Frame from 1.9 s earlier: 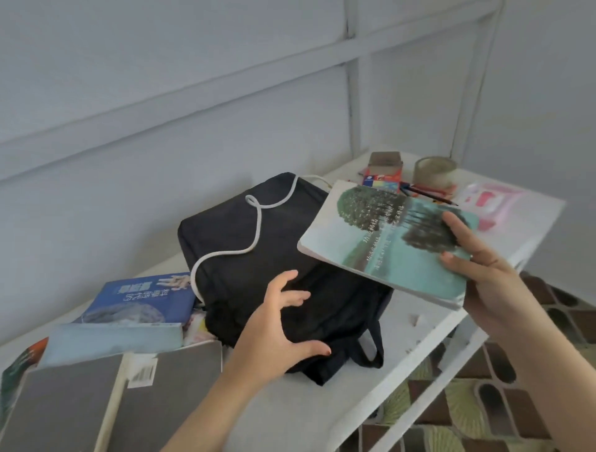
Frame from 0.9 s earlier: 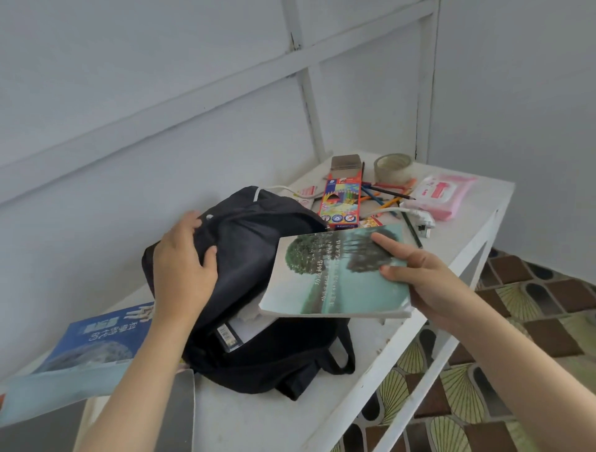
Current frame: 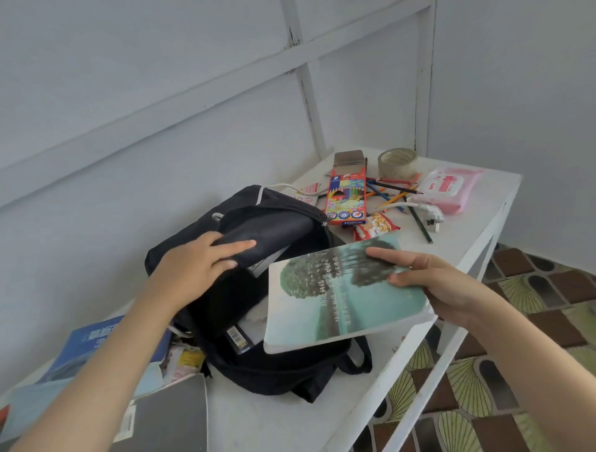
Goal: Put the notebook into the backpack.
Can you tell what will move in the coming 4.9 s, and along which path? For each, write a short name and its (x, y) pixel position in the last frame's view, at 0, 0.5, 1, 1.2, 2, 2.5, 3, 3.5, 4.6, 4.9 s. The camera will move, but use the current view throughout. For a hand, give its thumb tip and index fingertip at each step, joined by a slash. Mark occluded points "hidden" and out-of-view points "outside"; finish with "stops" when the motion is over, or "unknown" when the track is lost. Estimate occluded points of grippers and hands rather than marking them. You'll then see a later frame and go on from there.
teal book with tree cover: (343, 294) (292, 255) (272, 254) (269, 254) (260, 251) hidden hidden hidden hidden hidden
black backpack: (256, 289) (266, 291) (265, 290) (266, 290) (264, 291) (267, 286) (274, 286) stops
gray notebook: (163, 419) (163, 419) (163, 419) (163, 419) (163, 419) (163, 419) (163, 419) outside (217, 328) (281, 306)
left hand: (235, 253)/(252, 231) (226, 241)/(247, 221) (221, 245)/(241, 225) (222, 244)/(239, 224) (211, 246)/(234, 226) (209, 293)/(209, 246) outside/(44, 434) outside (119, 402)/(124, 356) (182, 326)/(178, 273)
right hand: (387, 284)/(363, 255) (308, 266)/(296, 241) (282, 257)/(290, 228) (280, 267)/(288, 246) (258, 275)/(266, 240) (275, 337)/(267, 302) (161, 445)/(151, 415) outside/(42, 423) (250, 330)/(223, 303) (319, 315)/(295, 274)

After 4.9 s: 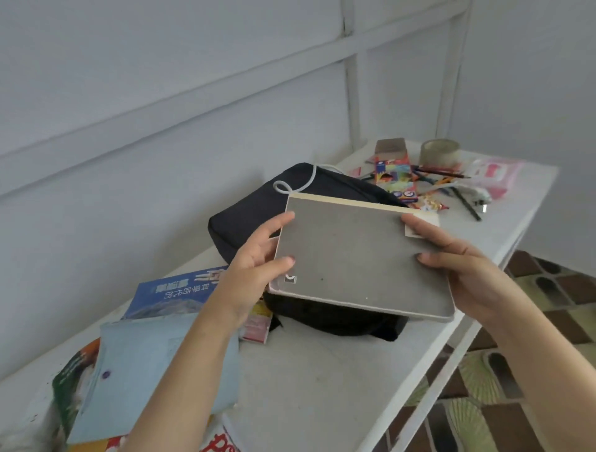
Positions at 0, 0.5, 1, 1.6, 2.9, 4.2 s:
black backpack: (279, 224) (279, 224) (335, 238) (331, 241) (342, 243) (345, 238)
gray notebook: (363, 258) (443, 227) (412, 245) (433, 255) (356, 229) (333, 211)
left hand: (298, 258)/(296, 212) (349, 258)/(332, 206) (296, 197)/(290, 166) (313, 246)/(324, 212) (295, 224)/(316, 202) (309, 192)/(334, 176)
right hand: (414, 260)/(400, 219) (507, 244)/(499, 204) (461, 245)/(447, 213) (484, 248)/(456, 218) (373, 238)/(372, 217) (325, 237)/(341, 207)

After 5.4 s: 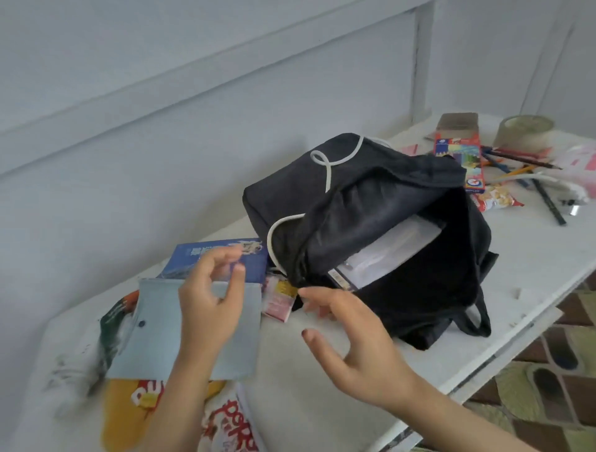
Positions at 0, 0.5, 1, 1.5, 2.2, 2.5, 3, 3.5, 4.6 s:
black backpack: (372, 238) (372, 238) (372, 238) (372, 238) (372, 238) (372, 238) (372, 238) (362, 234) (354, 236)
light blue book: (182, 317) (187, 327) (180, 282) (201, 239) (345, 258) (408, 247) (518, 231) (499, 236) (489, 246)
left hand: (242, 262)/(245, 252) (152, 296)/(165, 299) (126, 258)/(123, 249) (124, 217)/(117, 206) (292, 252)/(309, 210) (341, 235)/(350, 181) (399, 295)/(387, 209) (315, 176)/(292, 124) (338, 217)/(365, 197)
right hand: (305, 327)/(299, 291) (235, 308)/(245, 308) (222, 271)/(208, 247) (251, 265)/(229, 231) (401, 267)/(391, 234) (464, 265)/(463, 223) (587, 260)/outside (564, 260)/(568, 221) (548, 253)/(538, 216)

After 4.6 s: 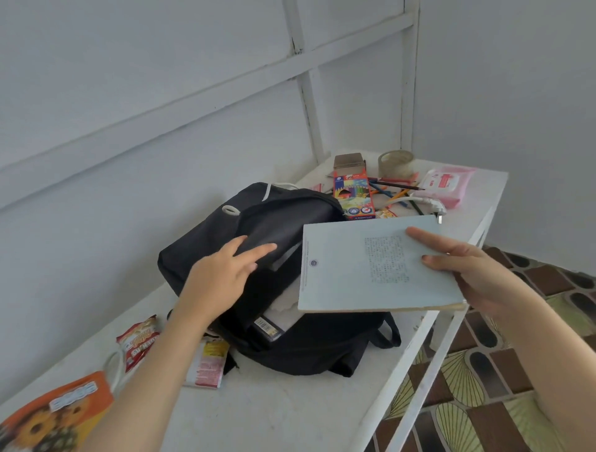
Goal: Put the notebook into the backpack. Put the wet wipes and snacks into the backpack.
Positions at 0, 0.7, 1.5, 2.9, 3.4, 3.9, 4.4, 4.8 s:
black backpack: (270, 280) (291, 273) (303, 270) (298, 266) (300, 268) (307, 263) (298, 255) (297, 251)
light blue book: (377, 265) (318, 245) (317, 235) (284, 229) (292, 225) hidden hidden hidden
left hand: (253, 264)/(273, 241) (247, 252)/(267, 229) (262, 212)/(279, 205) (260, 224)/(276, 211) (262, 227)/(278, 214) (315, 231)/(320, 205) (337, 214)/(335, 209) (337, 225)/(337, 215)
right hand: (420, 261)/(406, 233) (331, 262)/(321, 232) (325, 260)/(333, 233) (287, 243)/(294, 219) (277, 274)/(273, 239) (409, 225)/(399, 212) (426, 185)/(443, 175) (424, 188)/(441, 172)

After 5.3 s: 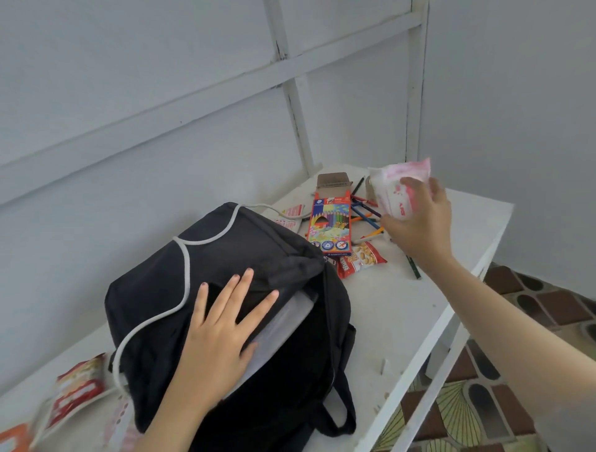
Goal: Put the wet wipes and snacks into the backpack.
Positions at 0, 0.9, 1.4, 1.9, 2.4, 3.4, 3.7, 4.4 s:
black backpack: (237, 326) (222, 342) (217, 345) (211, 349) (212, 348) (182, 366) stops
pink wet wipes pack: (400, 189) (196, 394) (187, 383) (166, 360) (160, 333) hidden hidden hidden
yellow pineapple biscuit pouch: (13, 440) (13, 440) (13, 440) (13, 440) (13, 440) (13, 440) (13, 440) outside
left hand: (253, 352)/(271, 289) (167, 328)/(168, 288) (161, 337)/(164, 296) (139, 310)/(145, 279) (132, 298)/(142, 269) (107, 372)/(109, 339) outside outside
right hand: (383, 214)/(401, 182) (218, 417)/(207, 358) (206, 415)/(207, 342) (183, 377)/(193, 325) (186, 359)/(183, 323) (128, 435)/(151, 433) outside outside

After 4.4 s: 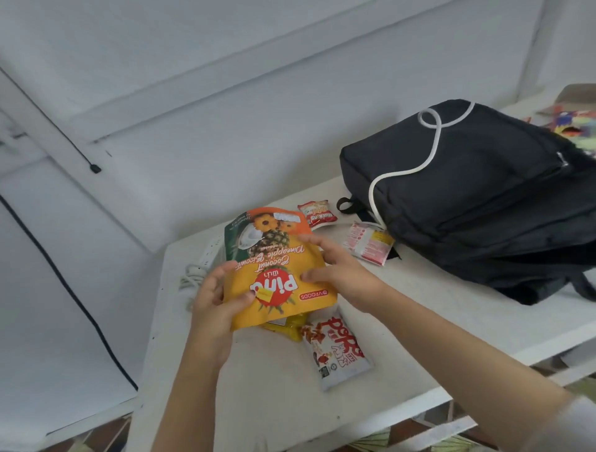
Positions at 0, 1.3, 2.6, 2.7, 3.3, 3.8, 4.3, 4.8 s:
black backpack: (475, 200) (475, 200) (463, 176) (460, 178) (497, 171) (513, 182) (510, 189) (514, 186)
yellow pineapple biscuit pouch: (275, 267) outside outside outside outside (547, 184) (520, 174) (526, 165)
left hand: (258, 291)/(240, 264) (484, 204)/(486, 170) (457, 212)/(481, 167) (446, 200)/(477, 179) (450, 141)/(475, 125) (453, 126)/(479, 95) (449, 128)/(469, 97) (450, 128)/(475, 95)
right hand: (297, 277)/(293, 239) outside outside outside outside (533, 172)/(519, 146) (508, 161)/(495, 139) (524, 180)/(504, 154)

